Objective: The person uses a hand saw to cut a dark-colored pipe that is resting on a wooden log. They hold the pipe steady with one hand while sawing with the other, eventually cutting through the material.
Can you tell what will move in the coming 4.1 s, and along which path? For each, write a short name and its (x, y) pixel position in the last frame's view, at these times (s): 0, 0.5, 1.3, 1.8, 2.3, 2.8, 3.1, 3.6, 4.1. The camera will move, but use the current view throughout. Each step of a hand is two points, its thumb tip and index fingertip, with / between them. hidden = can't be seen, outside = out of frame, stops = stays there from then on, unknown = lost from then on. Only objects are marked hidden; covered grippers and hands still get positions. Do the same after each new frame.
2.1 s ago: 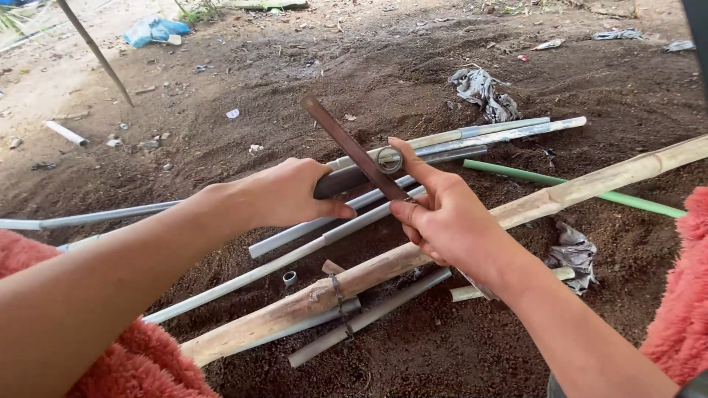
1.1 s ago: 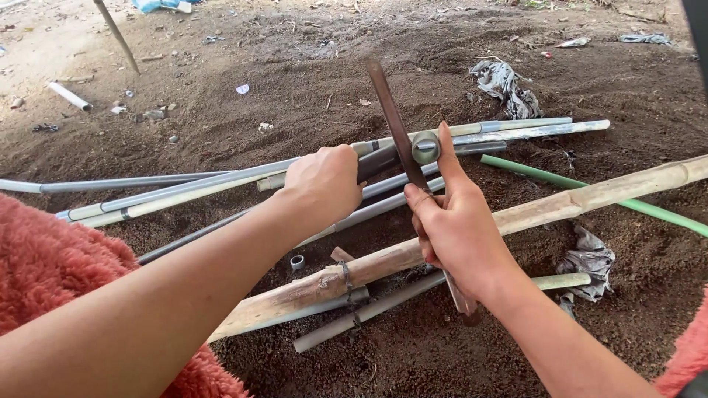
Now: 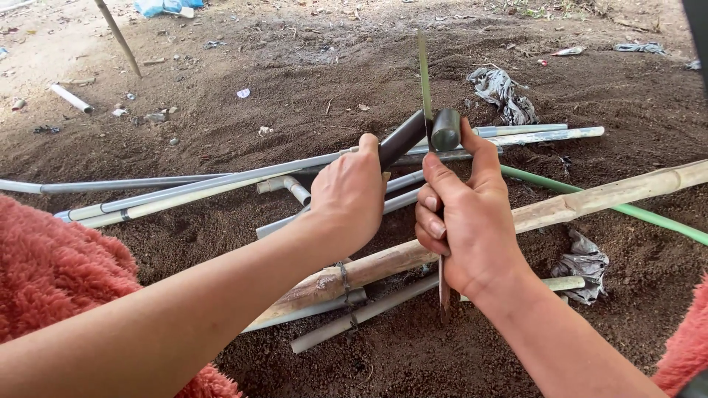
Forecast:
hand saw blade with wrapped handle: (431, 149) (447, 171) (488, 172) (475, 178) (481, 184) (473, 194) (482, 171) (475, 209) (480, 186)
long dark pipe: (332, 216) (326, 276) (329, 303) (332, 286) (337, 292) (276, 221) (328, 214) (292, 205) (298, 159)
short dark pipe piece: (446, 130) (454, 148) (460, 189) (464, 192) (451, 202) (457, 216) (439, 187) (456, 196) (435, 182)
left hand: (380, 179)/(367, 165) (393, 212)/(377, 200) (410, 250)/(390, 231) (406, 239)/(392, 245) (413, 251)/(404, 251) (387, 213)/(392, 213) (392, 209)/(391, 204) (400, 207)/(400, 203) (353, 135)/(361, 125)
right hand: (430, 160)/(450, 119) (455, 153)/(448, 159) (459, 169)/(462, 192) (436, 178)/(446, 194) (447, 181)/(463, 207) (449, 194)/(449, 226) (436, 169)/(441, 180) (452, 158)/(467, 204) (443, 166)/(437, 175)

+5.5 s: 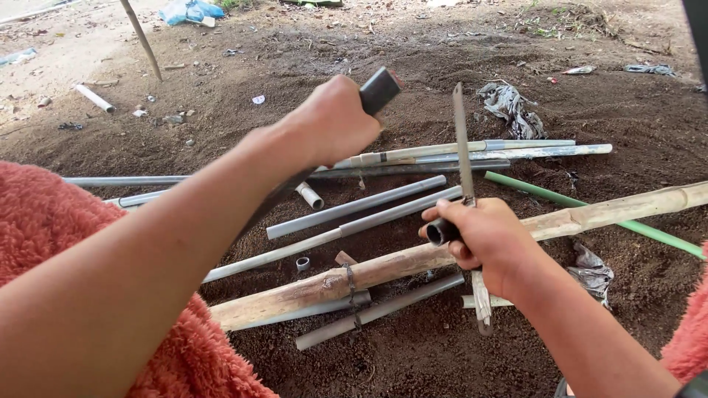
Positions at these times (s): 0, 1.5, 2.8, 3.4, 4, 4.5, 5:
hand saw blade with wrapped handle: (469, 200) (427, 197) (430, 192) (439, 187) (429, 179) (426, 178) (416, 181)
long dark pipe: (297, 179) (302, 206) (266, 203) (283, 202) (302, 210) (301, 206) (302, 221)
short dark pipe piece: (444, 230) (398, 318) stops
left hand: (365, 129)/(363, 131) (364, 188)/(357, 202) (365, 188)/(357, 185) (368, 184)/(363, 184) (376, 188)/(375, 189) (376, 179)/(370, 183) (402, 208)/(383, 214)
right hand: (444, 205)/(430, 221) (418, 174)/(390, 158) (429, 156)/(449, 203) (436, 152)/(427, 176) (434, 151)/(457, 203) (428, 152)/(447, 196) (417, 168)/(372, 156)

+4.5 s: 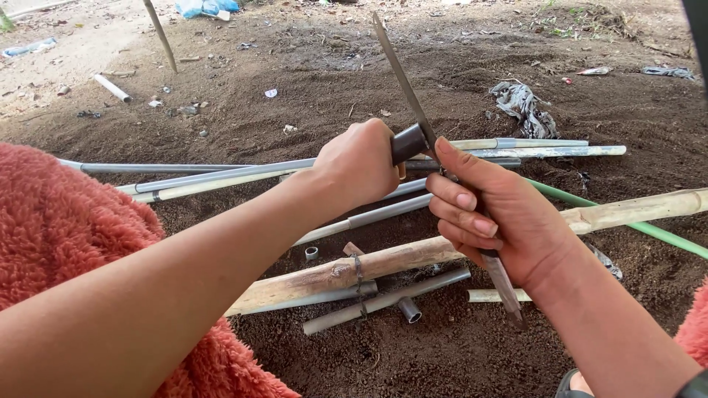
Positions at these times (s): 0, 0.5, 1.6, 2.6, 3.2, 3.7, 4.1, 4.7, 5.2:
hand saw blade with wrapped handle: (445, 170) (435, 172) (437, 177) (430, 171) (431, 172) (435, 176) (446, 175) (458, 174) (446, 178)
long dark pipe: (315, 197) (318, 210) (320, 199) (308, 208) (308, 203) (313, 203) (328, 214) (325, 204) (326, 217)
left hand: (391, 171)/(384, 176) (418, 201)/(398, 206) (404, 176)/(397, 187) (405, 181)/(390, 189) (399, 174)/(380, 185) (372, 159)/(373, 167) (393, 160)/(393, 148) (405, 171)/(400, 157) (410, 173)/(397, 185)
right hand: (448, 144)/(466, 189) (437, 159)/(391, 147) (429, 154)/(415, 159) (430, 144)/(408, 157) (432, 138)/(424, 169) (438, 139)/(419, 152) (450, 135)/(419, 140) (451, 133)/(431, 153) (441, 147)/(422, 162)

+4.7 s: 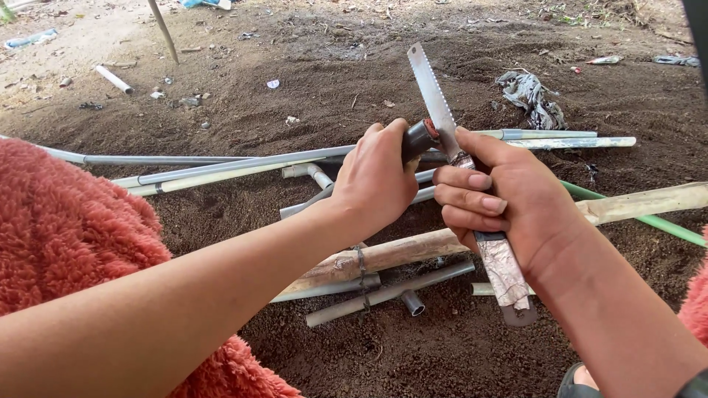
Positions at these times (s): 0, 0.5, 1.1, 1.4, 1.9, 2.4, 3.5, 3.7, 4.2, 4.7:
hand saw blade with wrapped handle: (465, 168) (453, 172) (430, 165) (428, 155) (431, 157) (431, 159) (439, 179) (435, 179) (421, 163) (427, 170)
long dark pipe: (329, 199) (330, 212) (324, 213) (325, 217) (324, 220) (323, 220) (309, 205) (305, 203) (311, 217) (315, 219)
left hand: (410, 166)/(405, 151) (415, 167)/(402, 180) (403, 160)/(398, 173) (405, 163)/(402, 173) (409, 165)/(401, 180) (414, 169)/(404, 187) (398, 190)/(413, 198) (395, 185)/(408, 192) (402, 187)/(397, 197) (409, 183)/(396, 189)
right hand: (458, 126)/(437, 147) (447, 141)/(428, 156) (422, 147)/(424, 123) (421, 156)/(406, 156) (422, 153)/(404, 158) (424, 151)/(407, 162) (423, 149)/(393, 131) (421, 149)/(389, 125) (412, 151)/(408, 158) (417, 150)/(418, 169)

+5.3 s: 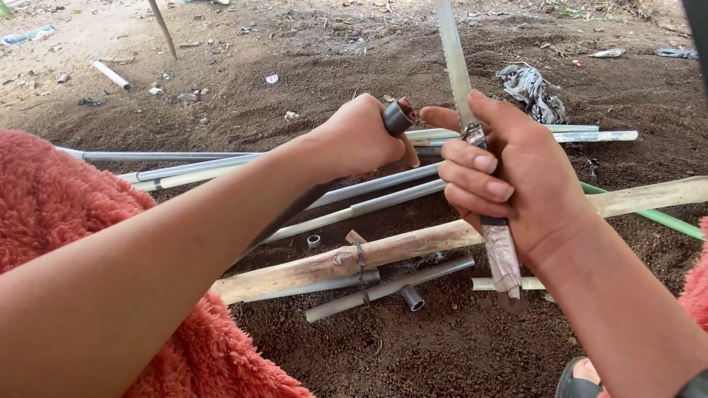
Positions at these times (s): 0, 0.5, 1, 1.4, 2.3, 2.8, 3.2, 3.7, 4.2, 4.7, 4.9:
hand saw blade with wrapped handle: (476, 139) (401, 126) (402, 134) (400, 137) (411, 142) (412, 178) (393, 245) (392, 253) (384, 249) (383, 227) (380, 231)
long dark pipe: (304, 200) (296, 194) (295, 196) (296, 195) (308, 201) (283, 221) (278, 283) (265, 300) (275, 282) (261, 269) (259, 268)
left hand: (399, 153)/(406, 166) (391, 146)/(390, 154) (391, 145)/(389, 154) (388, 145)/(384, 156) (394, 155)/(388, 168) (384, 176)/(376, 180) (359, 233)/(353, 242) (366, 261)/(353, 259) (357, 250)/(355, 251) (353, 221)/(350, 219) (345, 219)/(351, 214)
right hand: (476, 92)/(428, 110) (395, 138)/(385, 87) (393, 147)/(379, 94) (391, 148)/(380, 100) (409, 143)/(400, 126) (404, 167)/(388, 150) (385, 229)/(369, 206) (389, 238)/(395, 211) (380, 239)/(372, 214) (376, 193)/(386, 246) (368, 201)/(335, 203)

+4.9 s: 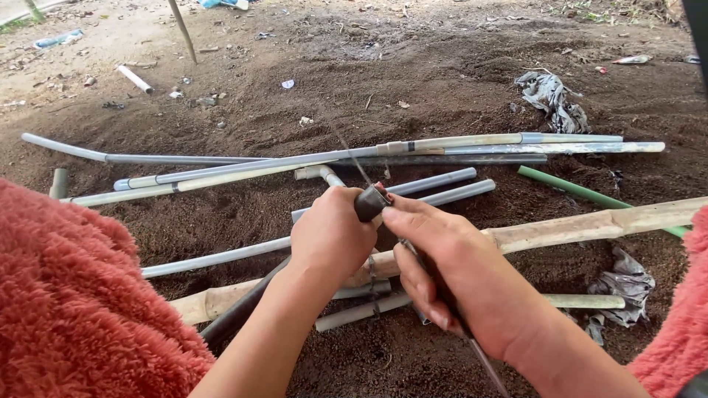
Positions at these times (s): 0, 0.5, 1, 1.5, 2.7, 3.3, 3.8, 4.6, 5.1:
hand saw blade with wrapped handle: (406, 241) (415, 237) (420, 247) (429, 253) (436, 256) (426, 253) (428, 258) (434, 256) (464, 271)
long dark pipe: (279, 273) (286, 285) (300, 281) (291, 288) (296, 300) (295, 280) (291, 294) (300, 283) (295, 282)
left hand: (366, 226)/(372, 221) (380, 241)/(384, 240) (391, 247)/(383, 238) (395, 243)/(380, 252) (411, 241)/(390, 258) (394, 252)/(385, 251) (410, 247)/(392, 265) (402, 241)/(390, 250) (408, 235)/(401, 233)
right hand: (396, 211)/(360, 210) (402, 235)/(380, 222) (405, 239)/(391, 215) (412, 229)/(386, 232) (417, 223)/(406, 241) (404, 237)/(377, 231) (411, 226)/(401, 243) (417, 217)/(418, 243) (449, 200)/(419, 205)

